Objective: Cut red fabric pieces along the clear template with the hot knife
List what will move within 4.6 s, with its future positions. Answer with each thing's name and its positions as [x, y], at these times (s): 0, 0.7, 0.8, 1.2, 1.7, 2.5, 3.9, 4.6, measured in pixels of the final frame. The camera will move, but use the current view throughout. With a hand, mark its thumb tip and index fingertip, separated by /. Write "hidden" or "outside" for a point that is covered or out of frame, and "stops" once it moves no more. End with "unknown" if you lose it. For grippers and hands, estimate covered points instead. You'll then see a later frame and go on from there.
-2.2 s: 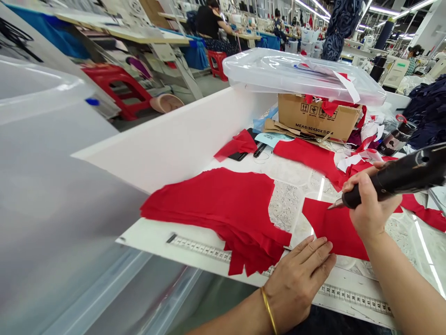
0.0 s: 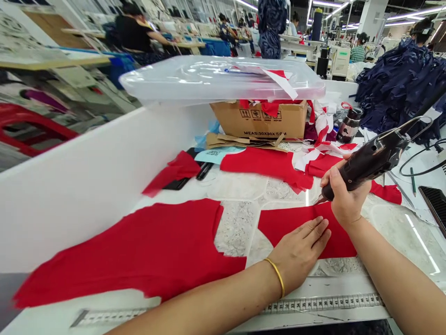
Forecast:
black hot knife: [366, 164] [381, 164] [383, 164] [385, 165] [395, 163] [409, 162] [441, 197] [441, 197]
red fabric piece: [300, 221] [300, 221] [300, 221] [300, 221] [300, 221] [300, 221] outside [144, 267]
left hand: [317, 248]/[328, 232] [315, 247]/[329, 231] [316, 247]/[329, 232] [315, 247]/[331, 232] [316, 248]/[333, 233] [309, 240]/[327, 227] [165, 323]/[161, 319] [42, 283]/[82, 279]
right hand: [329, 167]/[340, 171] [347, 162]/[358, 164] [349, 162]/[362, 161] [354, 161]/[367, 162] [365, 158]/[377, 161] [382, 152]/[397, 157] [289, 209]/[290, 214] [265, 269]/[265, 274]

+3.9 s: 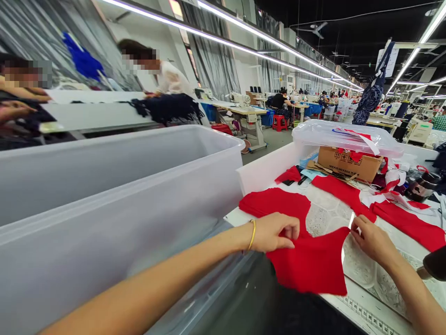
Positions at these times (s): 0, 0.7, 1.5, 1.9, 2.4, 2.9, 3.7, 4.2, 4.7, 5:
red fabric piece: [310, 261] [284, 213] [286, 208] stops
red fabric piece: [408, 223] [408, 223] [408, 223] [399, 214] [417, 250] [382, 246] [378, 242] [377, 242] [381, 242] [390, 254]
left hand: [291, 242]/[291, 239] [248, 202]/[254, 208] [374, 213]/[373, 208] [382, 206]/[380, 200] [363, 226]/[347, 228] [339, 247]/[337, 242] [340, 228]/[338, 229] [337, 232]/[338, 229] [359, 272]/[362, 255] [372, 292]/[377, 267]
right hand: [354, 226]/[353, 230] [330, 257]/[328, 261] [382, 266]/[376, 270] [378, 265]/[375, 270] [382, 264]/[377, 268] [434, 284]/[425, 276] [437, 289]/[427, 280] [435, 289]/[426, 278] [441, 291]/[429, 282] outside

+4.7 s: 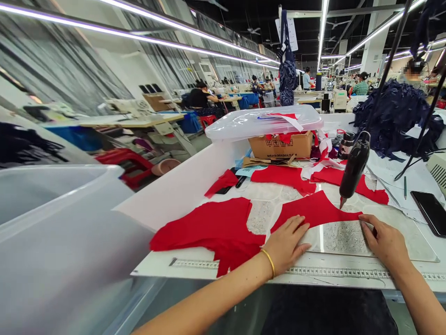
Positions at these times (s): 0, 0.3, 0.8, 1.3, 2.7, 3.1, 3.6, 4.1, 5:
red fabric piece: [315, 209] [325, 215] [324, 217] [322, 220] [325, 218] [328, 219] [328, 219] [329, 219] [327, 215]
left hand: [307, 243]/[309, 225] [319, 252]/[321, 230] [324, 240]/[324, 224] [311, 229]/[313, 227] [282, 211]/[283, 218] [293, 216]/[294, 224] [293, 216]/[293, 226] [296, 219]/[297, 225] [289, 218]/[295, 220]
right hand: [364, 222]/[359, 219] [380, 233]/[379, 234] [349, 236]/[345, 235] [311, 194]/[310, 193] [365, 240]/[365, 246] [388, 237]/[386, 238] [383, 234]/[382, 235] [391, 237]/[390, 238] [380, 218]/[393, 195]

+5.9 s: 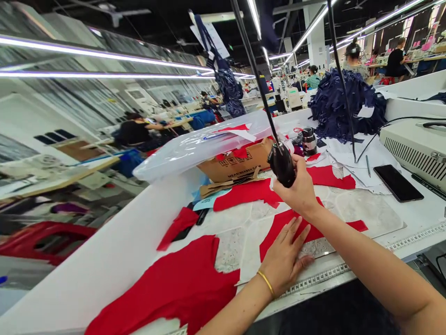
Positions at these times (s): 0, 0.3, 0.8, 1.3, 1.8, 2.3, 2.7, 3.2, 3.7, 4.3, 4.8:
black hot knife: [282, 164] [336, 163] [371, 168] [376, 170] [377, 172] [347, 158] [323, 153] [323, 156] [282, 188] [217, 216] [215, 231]
left hand: [310, 256]/[310, 226] [311, 257]/[311, 226] [352, 270]/[348, 230] unknown
right hand: [276, 180]/[285, 158] [322, 177]/[335, 161] [350, 180]/[365, 174] [352, 182]/[371, 178] [353, 180]/[372, 178] [328, 168]/[341, 162] [308, 162]/[322, 155] [307, 162]/[323, 157] [274, 185]/[288, 175] [222, 222]/[234, 207] [224, 231]/[233, 215]

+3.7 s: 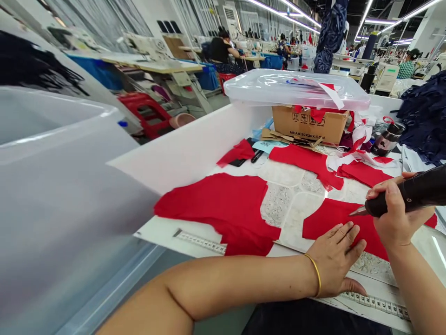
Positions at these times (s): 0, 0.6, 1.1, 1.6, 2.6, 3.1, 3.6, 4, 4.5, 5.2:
black hot knife: [408, 194] [352, 188] [346, 204] [359, 201] [373, 163] [369, 173] [367, 177] [387, 170] [391, 170] [413, 173]
right hand: [388, 181]/[400, 177] [321, 189]/[332, 178] [322, 200]/[334, 188] [334, 196]/[347, 184] [345, 161]/[354, 166] [340, 169]/[346, 173] [328, 180]/[331, 186] [359, 166]/[371, 165] [362, 165]/[370, 169] [383, 166]/[395, 171]

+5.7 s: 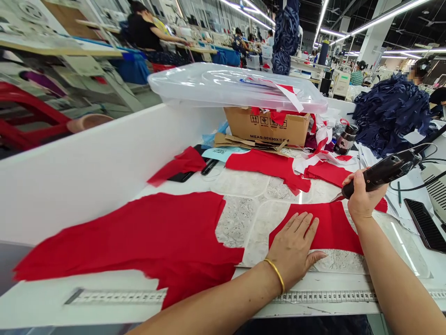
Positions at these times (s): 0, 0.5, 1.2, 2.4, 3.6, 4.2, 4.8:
black hot knife: [382, 173] [372, 194] [354, 216] [408, 222] outside outside [444, 238]
left hand: [326, 254]/[317, 221] [295, 211]/[306, 202] [299, 222]/[307, 224] [308, 239]/[324, 240] [306, 239]/[328, 237] [299, 218]/[301, 214] [281, 235]/[270, 241]
right hand: [355, 169]/[367, 172] [345, 191]/[356, 184] [313, 219]/[321, 214] [369, 216]/[376, 211] [409, 220]/[415, 221] [430, 226]/[436, 229] [412, 231]/[441, 232]

